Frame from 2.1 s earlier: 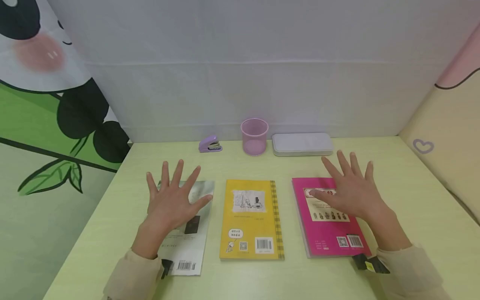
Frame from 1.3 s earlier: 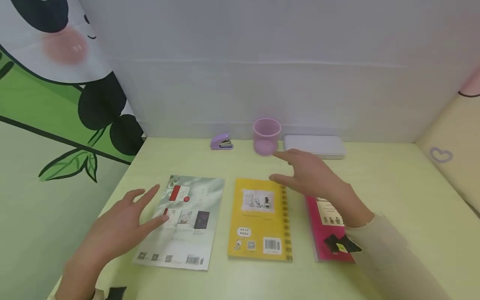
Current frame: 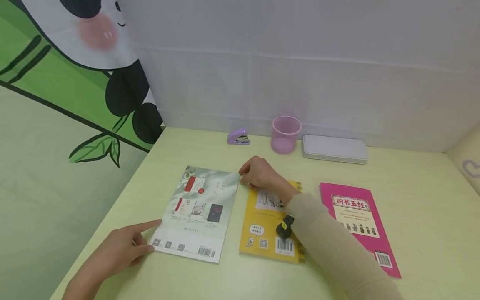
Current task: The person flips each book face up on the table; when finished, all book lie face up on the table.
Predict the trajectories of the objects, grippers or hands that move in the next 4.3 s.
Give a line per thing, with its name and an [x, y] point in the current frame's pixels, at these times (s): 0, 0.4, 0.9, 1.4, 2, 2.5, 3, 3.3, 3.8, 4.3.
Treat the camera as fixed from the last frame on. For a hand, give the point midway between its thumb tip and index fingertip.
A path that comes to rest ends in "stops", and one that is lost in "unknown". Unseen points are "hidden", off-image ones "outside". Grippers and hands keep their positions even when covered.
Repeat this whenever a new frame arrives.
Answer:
white magazine: [197, 212] [197, 213] [197, 214] [197, 215] [194, 217] [189, 213] [187, 212] [187, 211] [186, 208] [186, 196]
right hand: [234, 177] [234, 176] [232, 173] [229, 173] [228, 173] [227, 170] [225, 166] [225, 166] [224, 163] [223, 154]

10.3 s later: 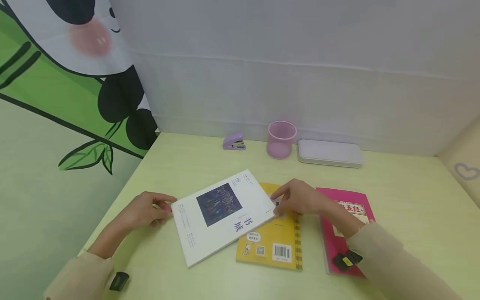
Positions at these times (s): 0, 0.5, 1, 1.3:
left hand: [167, 207] [169, 208] [165, 213] [161, 216]

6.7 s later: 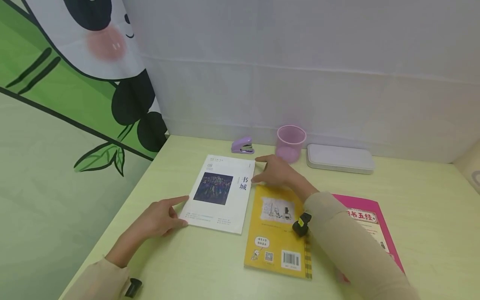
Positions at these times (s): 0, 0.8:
left hand: [181, 210] [201, 209]
right hand: [247, 169] [289, 153]

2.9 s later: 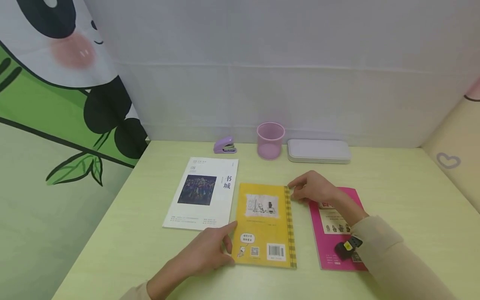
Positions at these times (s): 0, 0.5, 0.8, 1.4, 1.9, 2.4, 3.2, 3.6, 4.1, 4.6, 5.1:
yellow book: [264, 224] [264, 225] [264, 223] [265, 223] [264, 222] [262, 217] [259, 205] [255, 200] [250, 194] [250, 190] [250, 197]
left hand: [230, 241] [229, 241] [229, 242] [228, 243] [230, 243] [231, 243] [226, 239] [220, 234] [212, 226] [205, 200] [207, 204]
right hand: [283, 192] [283, 190] [282, 187] [280, 185] [283, 184] [283, 181] [280, 174] [279, 168] [280, 161] [283, 159] [279, 168]

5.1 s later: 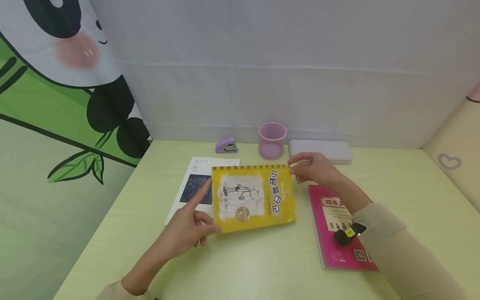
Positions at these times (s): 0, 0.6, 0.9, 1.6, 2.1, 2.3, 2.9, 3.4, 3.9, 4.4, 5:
yellow book: [253, 197] [251, 203] [249, 205] [250, 207] [250, 210] [250, 209] [250, 210] [249, 210] [249, 209] [248, 208] [249, 205]
left hand: [210, 203] [205, 208] [204, 211] [205, 215] [205, 218] [204, 217] [202, 195] [205, 195] [206, 196] [203, 202] [203, 208]
right hand: [282, 168] [276, 177] [274, 180] [273, 182] [272, 184] [273, 184] [275, 194] [276, 207] [276, 207] [277, 199] [281, 189]

